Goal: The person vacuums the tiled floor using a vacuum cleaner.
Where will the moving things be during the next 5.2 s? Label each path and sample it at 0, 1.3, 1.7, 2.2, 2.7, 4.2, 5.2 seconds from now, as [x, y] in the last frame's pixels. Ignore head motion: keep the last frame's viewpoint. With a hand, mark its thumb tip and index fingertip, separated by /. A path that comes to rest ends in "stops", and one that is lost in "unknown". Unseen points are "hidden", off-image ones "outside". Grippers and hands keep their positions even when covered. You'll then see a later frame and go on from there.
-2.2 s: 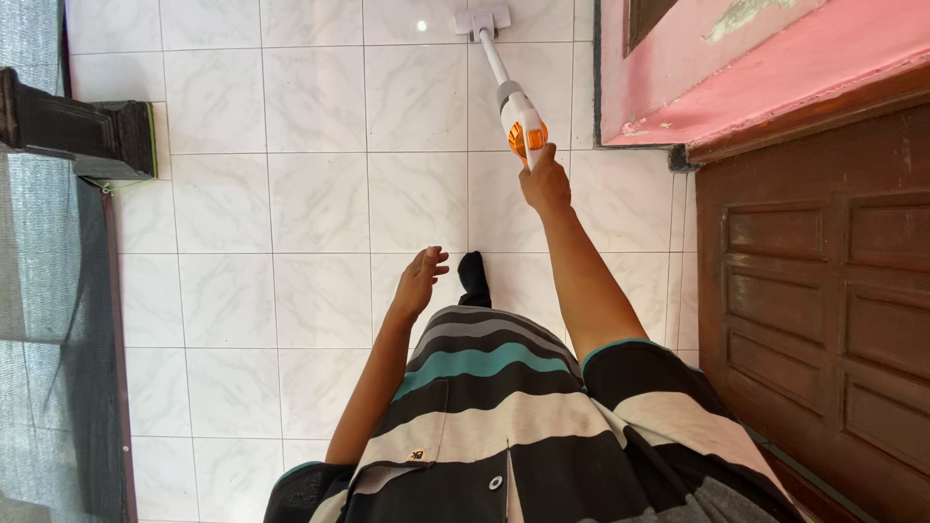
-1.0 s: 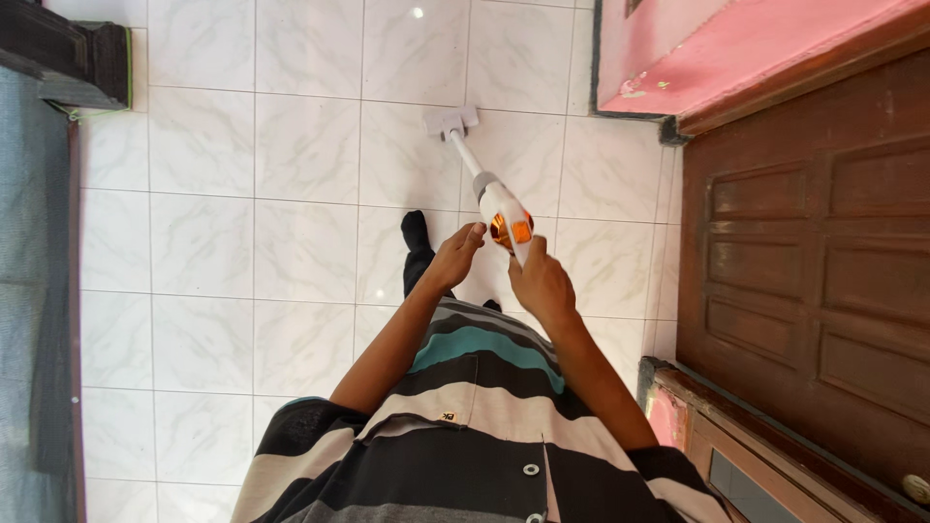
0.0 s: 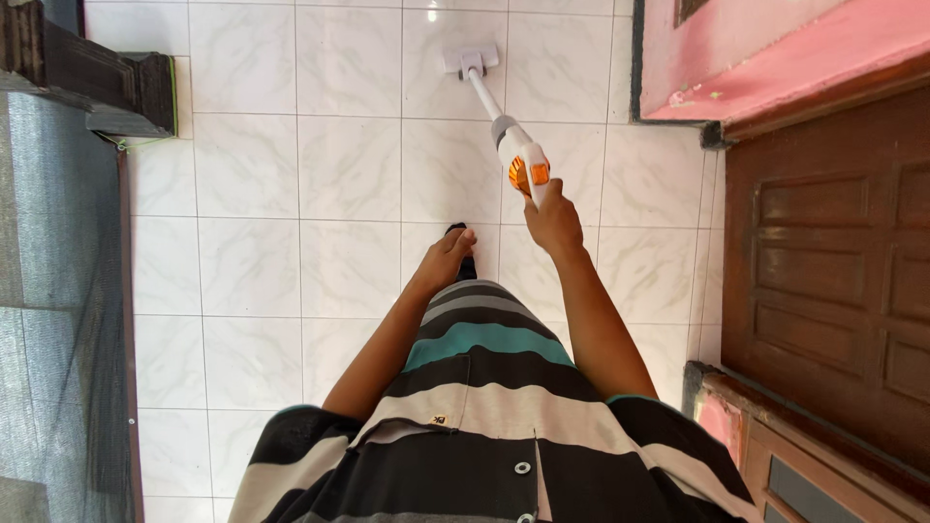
white and orange stick vacuum cleaner: [509, 137] [388, 75] [382, 88] [392, 274] [349, 253] [247, 289] [139, 151]
left hand: [467, 230]/[472, 237] [336, 225]/[342, 225] [309, 232]/[315, 231] [404, 285]/[401, 267] [366, 293]/[362, 269] [276, 317]/[278, 292] [83, 242]/[130, 240]
right hand: [527, 201]/[550, 194] [412, 131]/[439, 117] [408, 151]/[432, 140] [426, 344]/[453, 327] [381, 319]/[405, 302] [275, 359]/[308, 344] [168, 209]/[204, 202]

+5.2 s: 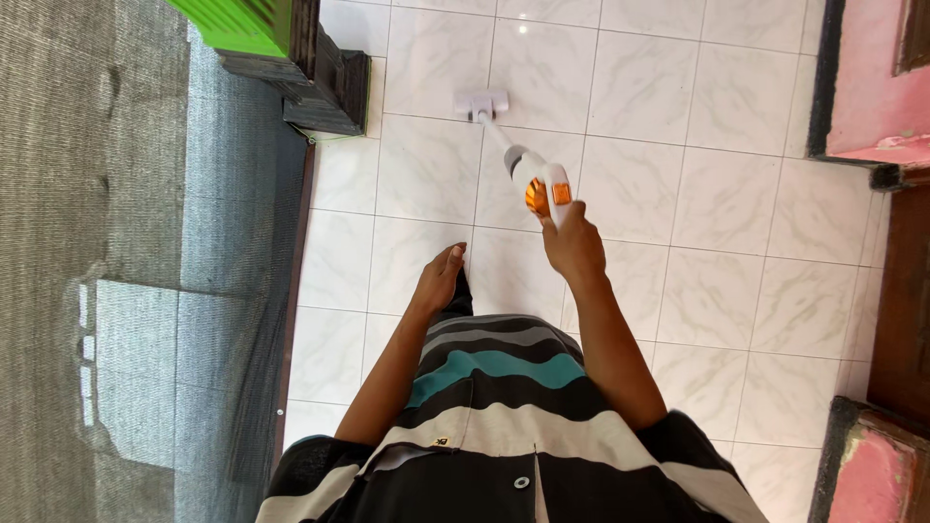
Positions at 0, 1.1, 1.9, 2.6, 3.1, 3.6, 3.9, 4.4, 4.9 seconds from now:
white and orange stick vacuum cleaner: [522, 163] [498, 334] [412, 231] [369, 177] [374, 101] [398, 31] outside outside outside
left hand: [457, 246]/[463, 245] [490, 330]/[491, 316] [399, 318]/[399, 330] [335, 271]/[340, 275] [345, 194]/[350, 203] [384, 96]/[385, 113] [381, 86]/[382, 100] [363, 3]/[366, 25] outside
right hand: [545, 221]/[572, 216] [527, 395]/[550, 381] [423, 278]/[450, 268] [386, 236]/[413, 231] [394, 158]/[420, 151] [434, 98]/[457, 87] [427, 56]/[449, 40] outside outside

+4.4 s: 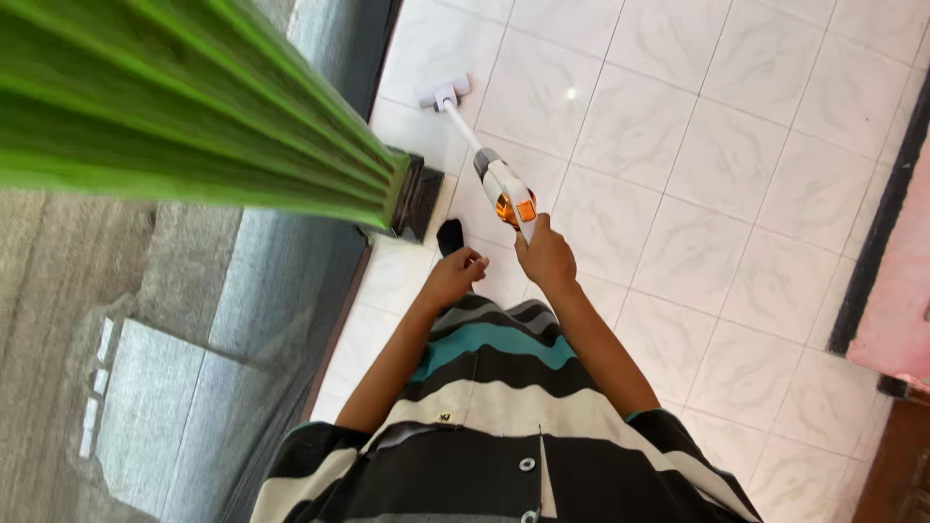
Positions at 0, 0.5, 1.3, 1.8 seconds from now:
white and orange stick vacuum cleaner: [490, 166] [468, 50] [558, 234] [533, 331]
left hand: [485, 257]/[480, 264] [445, 215]/[441, 220] [539, 320]/[527, 316] [488, 360]/[484, 354]
right hand: [517, 235]/[540, 226] [491, 117]/[511, 107] [561, 305]/[584, 299] [542, 393]/[568, 382]

